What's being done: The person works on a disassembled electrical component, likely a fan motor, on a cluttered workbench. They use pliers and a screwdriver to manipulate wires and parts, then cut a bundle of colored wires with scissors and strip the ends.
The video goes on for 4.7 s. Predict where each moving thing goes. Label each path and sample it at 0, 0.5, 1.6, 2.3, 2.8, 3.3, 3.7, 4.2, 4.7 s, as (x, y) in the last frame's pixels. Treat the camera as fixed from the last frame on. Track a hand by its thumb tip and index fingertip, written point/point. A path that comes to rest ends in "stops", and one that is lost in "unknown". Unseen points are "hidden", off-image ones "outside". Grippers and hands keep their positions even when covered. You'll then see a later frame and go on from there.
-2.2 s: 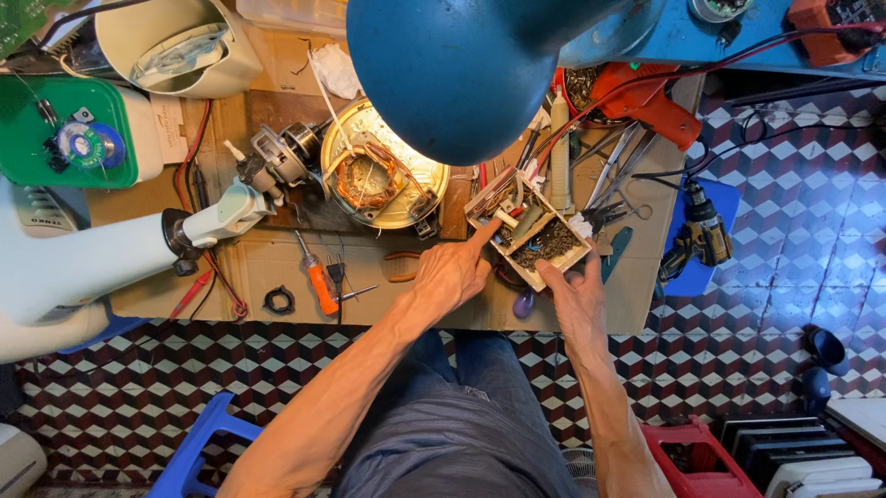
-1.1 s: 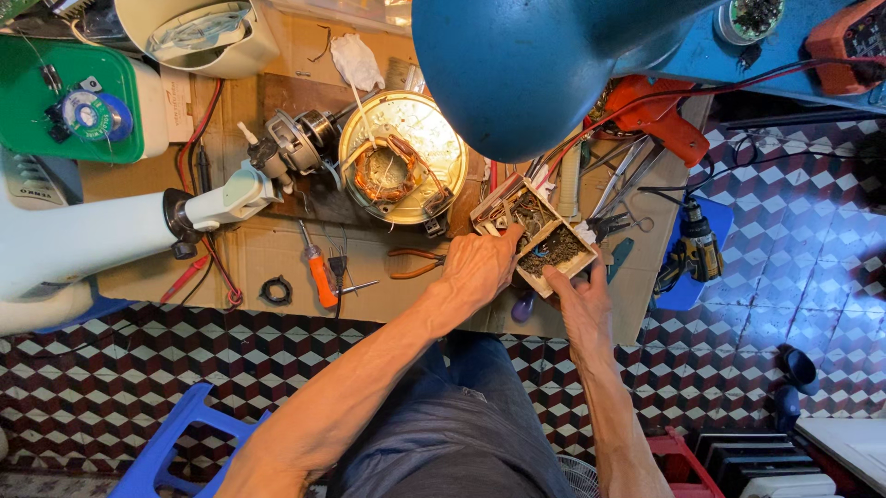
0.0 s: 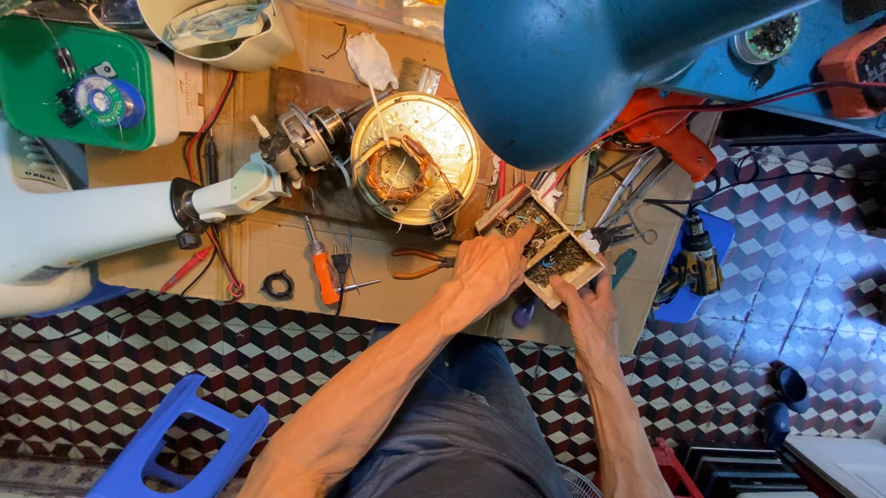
small divided box of screws: (541, 245) (542, 241) (598, 260) (653, 337) (646, 306) (649, 345) stops
small thin metal pin: hidden hidden hidden (591, 313) (555, 323) (535, 283) (379, 231) (268, 142) outside
left hand: (521, 258)/(528, 220) (520, 261)/(525, 211) (541, 252)/(523, 219) (598, 311)/(592, 300) (557, 325)/(575, 279) (513, 311)/(528, 252) (366, 242)/(373, 190) (229, 150)/(254, 162) outside
right hand: (556, 279)/(589, 251) (563, 278)/(584, 254) (616, 274)/(592, 248) (644, 349)/(649, 348) (621, 313)/(602, 307) (511, 310)/(511, 282) (385, 261)/(381, 252) (277, 164)/(273, 167) outside

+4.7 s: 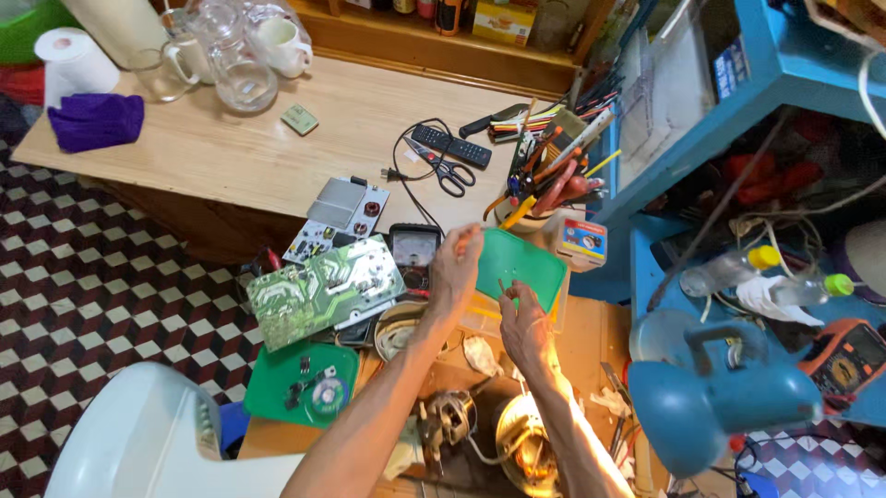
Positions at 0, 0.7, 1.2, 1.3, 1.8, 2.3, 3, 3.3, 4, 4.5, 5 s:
bundle of colored wire sleeves: (540, 122) (557, 132) (515, 117) (492, 117) (414, 284) outside outside outside outside outside outside
left hand: (481, 241)/(479, 233) (514, 146)/(514, 121) (464, 127)/(464, 122) (445, 137)/(444, 132) (342, 419)/(347, 388) outside outside outside outside outside/(668, 492) outside
right hand: (506, 301)/(511, 297) (514, 280)/(517, 279) (509, 289)/(512, 283) (509, 292)/(513, 285) outside outside outside outside outside outside outside

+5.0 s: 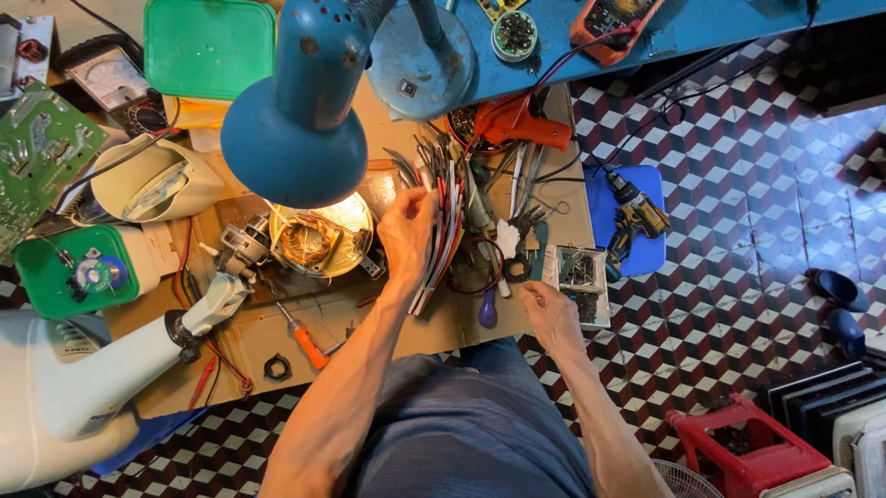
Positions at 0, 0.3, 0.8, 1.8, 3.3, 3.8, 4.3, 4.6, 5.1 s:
white insulating sleeve: hidden (442, 253) (399, 268) (380, 281) hidden hidden hidden (390, 300) (382, 289)
red-handled scissors: outside outside outside outside outside outside outside outside (583, 206)
left hand: (433, 197)/(430, 196) (439, 257)/(437, 247) (399, 278)/(393, 274) (378, 301)/(386, 300) (392, 331)/(388, 329) (395, 290)/(391, 280) unknown
right hand: (524, 293)/(528, 284) (515, 276)/(515, 270) (518, 270)/(518, 276) (476, 287)/(480, 286) (292, 354)/(276, 320) outside outside outside (463, 348)/(462, 295)

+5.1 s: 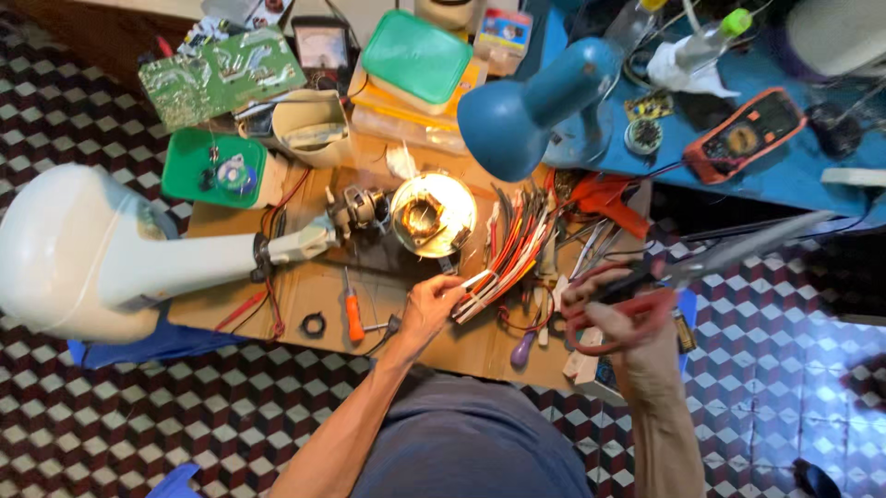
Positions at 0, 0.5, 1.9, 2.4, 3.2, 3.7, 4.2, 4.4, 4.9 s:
white insulating sleeve: (475, 279) (472, 296) (460, 286) (457, 285) (462, 276) stops
red-handled scissors: (664, 281) (523, 351) (491, 334) stops
left hand: (461, 290)/(464, 285) (461, 308)/(460, 298) (452, 292)/(454, 286) (449, 295)/(450, 287) (450, 286)/(452, 277) stops
right hand: (595, 314)/(601, 279) (515, 363)/(522, 373) (484, 345)/(489, 363) (481, 346)/(489, 363) (483, 338)/(487, 357) stops

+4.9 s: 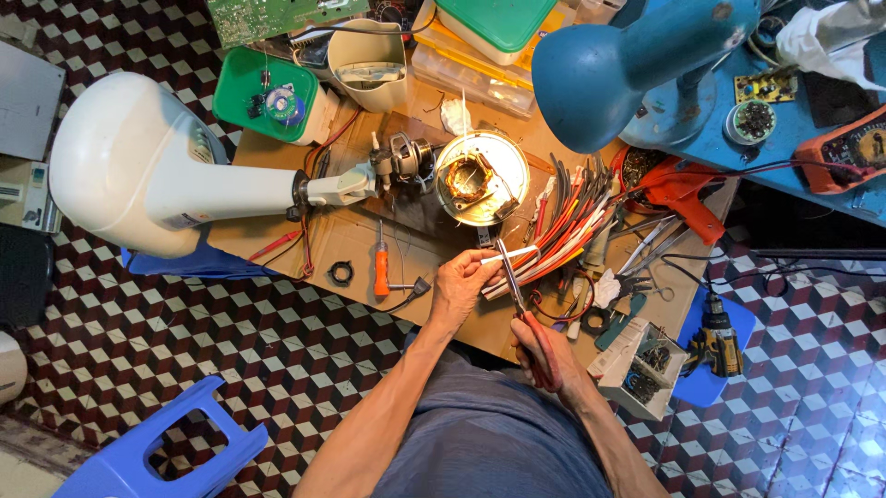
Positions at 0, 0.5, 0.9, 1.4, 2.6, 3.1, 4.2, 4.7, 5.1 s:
red-handled scissors: (525, 314) (526, 316) (528, 317) (527, 316) (516, 320) (491, 318) (478, 302) stops
left hand: (495, 262)/(498, 255) (497, 260)/(501, 253) (500, 261)/(504, 254) (498, 261)/(501, 253) (500, 259)/(504, 255) (504, 259)/(511, 257) (495, 244)/(506, 243) stops
right hand: (517, 322)/(514, 345) (519, 319)/(516, 343) (520, 319)/(514, 343) (520, 321)/(514, 344) (520, 324)/(497, 347) (491, 322)/(464, 332) (479, 306)/(450, 319) (476, 303)/(453, 319) (473, 302)/(451, 321)

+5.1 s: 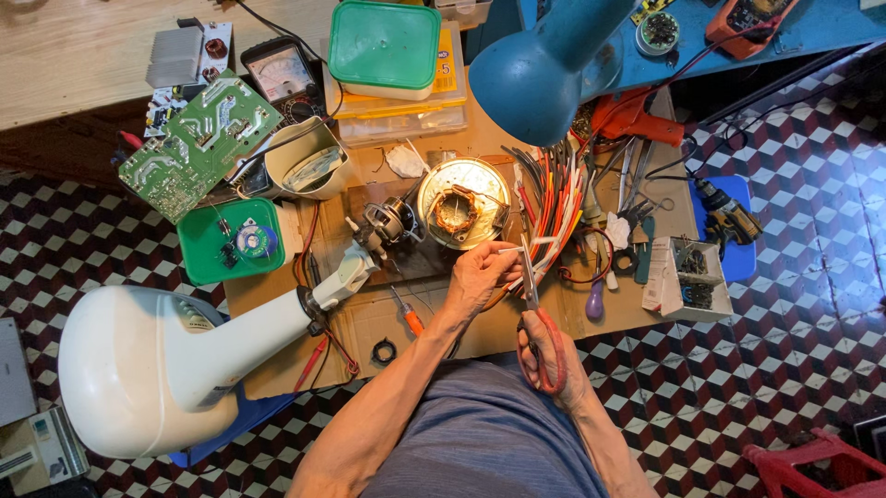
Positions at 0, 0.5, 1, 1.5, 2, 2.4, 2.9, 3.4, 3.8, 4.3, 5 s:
white insulating sleeve: (514, 249) (503, 261) (501, 277) (486, 291) (494, 293) (494, 298) (495, 288) (492, 303) (490, 297) (487, 280) (467, 236)
red-handled scissors: (534, 310) (583, 280) (582, 264) stops
left hand: (510, 253)/(516, 249) (488, 260)/(498, 256) (486, 285)/(500, 280) (475, 302)/(489, 292) (486, 308)/(494, 292) (487, 310)/(496, 297) (482, 303)/(484, 284) (480, 295)/(490, 290) (479, 298)/(487, 287) (472, 280)/(482, 275) (448, 228)/(458, 231)
right hand: (532, 313)/(521, 339) (563, 290)/(572, 307) (502, 291)/(500, 274) (489, 301)/(489, 289) (497, 304)/(497, 291) (497, 306)/(497, 295) (504, 298)/(502, 284) (493, 320)/(495, 302) (493, 311)/(489, 297) (490, 293)/(487, 283) (467, 241)/(462, 235)

